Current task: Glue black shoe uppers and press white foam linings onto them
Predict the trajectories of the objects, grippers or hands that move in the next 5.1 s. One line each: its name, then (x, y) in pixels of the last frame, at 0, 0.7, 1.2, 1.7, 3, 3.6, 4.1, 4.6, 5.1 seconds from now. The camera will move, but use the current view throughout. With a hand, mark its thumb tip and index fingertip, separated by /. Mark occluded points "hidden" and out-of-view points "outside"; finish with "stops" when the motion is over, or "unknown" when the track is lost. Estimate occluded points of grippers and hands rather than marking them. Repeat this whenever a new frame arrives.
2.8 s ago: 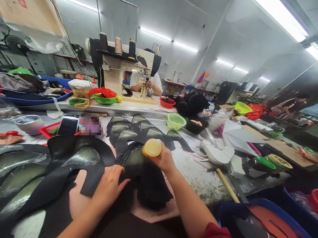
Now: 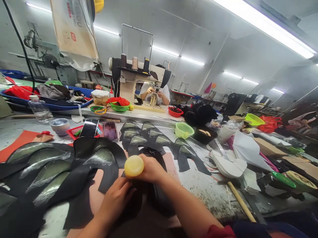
yellow glue squeeze bottle: (134, 167) (159, 151) (163, 158) hidden (145, 146) (141, 162) (152, 165) (161, 166) (250, 183)
black shoe upper: (145, 182) (145, 182) (145, 182) (155, 163) (194, 163) stops
black shoe upper: hidden hidden hidden hidden (143, 166) (143, 166) (143, 166) (143, 166) (186, 159)
left hand: (134, 186)/(133, 187) (136, 179)/(132, 174) (134, 180)/(130, 171) (149, 172)/(148, 164) (131, 185)/(138, 180) (132, 186)/(138, 183) (133, 179)/(132, 172) (133, 179)/(130, 170) (182, 160)/(178, 147)
right hand: (134, 172)/(139, 158) (153, 163)/(158, 153) (159, 169)/(162, 156) unknown

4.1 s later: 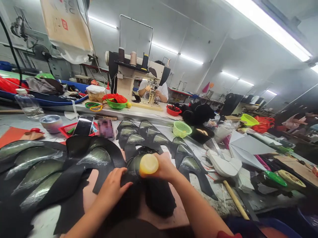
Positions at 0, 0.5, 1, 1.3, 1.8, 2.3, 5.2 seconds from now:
yellow glue squeeze bottle: (149, 165) (158, 166) (246, 183) (287, 205) (152, 159) (135, 153) (209, 174)
black shoe upper: (138, 167) (138, 167) (183, 160) (203, 175) (197, 184) stops
black shoe upper: hidden hidden hidden hidden (136, 169) (136, 169) (72, 168)
left hand: (129, 179)/(128, 172) (129, 179)/(126, 171) (180, 161)/(176, 147) (203, 181)/(195, 167) (132, 187)/(141, 185) (123, 193)/(134, 187) (34, 185)/(32, 158)
right hand: (147, 168)/(151, 155) (155, 170)/(158, 156) (237, 180)/(247, 182) (271, 197)/(288, 204) (145, 169)/(152, 155) (129, 164)/(136, 153) (214, 175)/(207, 171)

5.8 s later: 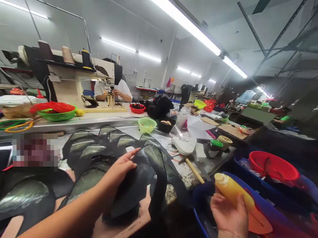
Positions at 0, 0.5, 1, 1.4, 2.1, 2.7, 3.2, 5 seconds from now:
yellow glue squeeze bottle: (234, 192) (211, 181) (193, 173) (84, 187) (80, 175) (100, 171) (111, 178) (201, 180)
black shoe upper: (148, 165) (175, 149) (166, 142) stops
left hand: (138, 165)/(141, 149) (174, 146)/(173, 135) (130, 154)/(131, 149) (62, 231)/(80, 218) outside/(82, 224) (72, 225)/(72, 231) (71, 221)/(67, 210) (150, 179)/(155, 169)

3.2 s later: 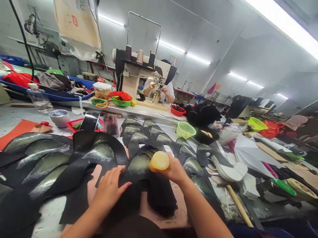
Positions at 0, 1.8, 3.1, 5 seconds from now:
yellow glue squeeze bottle: (160, 162) (258, 213) (146, 157) (279, 225)
left hand: (127, 180)/(125, 170) (199, 181)/(201, 173) (134, 177)/(132, 182) (214, 198)/(214, 184)
right hand: (155, 167)/(158, 156) (243, 203)/(244, 199) (147, 160)/(150, 149) (255, 212)/(261, 211)

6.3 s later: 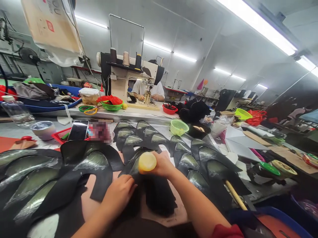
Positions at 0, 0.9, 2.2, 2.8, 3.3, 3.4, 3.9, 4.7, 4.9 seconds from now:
yellow glue squeeze bottle: (147, 163) (176, 157) (154, 157) (137, 150) (152, 147) (149, 154) (157, 158) (189, 164) (195, 170)
black shoe upper: (137, 168) (145, 164) (228, 185) stops
left hand: (133, 183)/(133, 187) (135, 176)/(131, 174) (133, 186)/(141, 183) (128, 191)/(136, 184) (134, 183)/(133, 186) (134, 180)/(133, 183) (131, 177)/(128, 167) (129, 179)/(128, 171) (127, 179)/(128, 173)
right hand: (148, 164)/(149, 152) (173, 162)/(178, 154) (150, 165)/(156, 153) (132, 160)/(137, 150) (146, 158)/(150, 149) (147, 161)/(150, 151) (154, 165)/(156, 153) (190, 166)/(187, 163) (196, 170)/(192, 167)

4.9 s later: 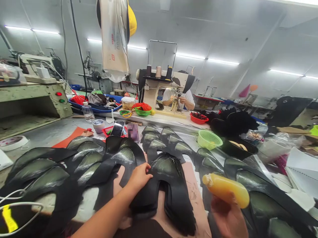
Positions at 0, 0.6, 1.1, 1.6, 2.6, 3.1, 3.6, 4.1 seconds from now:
yellow glue squeeze bottle: (227, 190) (222, 188) (202, 176) (206, 181) (167, 160) (164, 158) (181, 158) (187, 167)
black shoe upper: (165, 169) (114, 174) (107, 176) stops
left hand: (149, 176)/(151, 170) (97, 179)/(102, 171) (143, 183)/(146, 171) (153, 188)/(154, 172) (154, 198)/(156, 183) (153, 196)/(153, 186) (157, 180)/(154, 182) (156, 178)/(155, 167)
right hand: (227, 190)/(222, 186) (222, 190)/(219, 183) (201, 176)/(201, 172) (205, 183)/(204, 179) (165, 166)/(168, 159) (164, 164)/(166, 157) (174, 166)/(178, 158) (182, 175)/(185, 163)

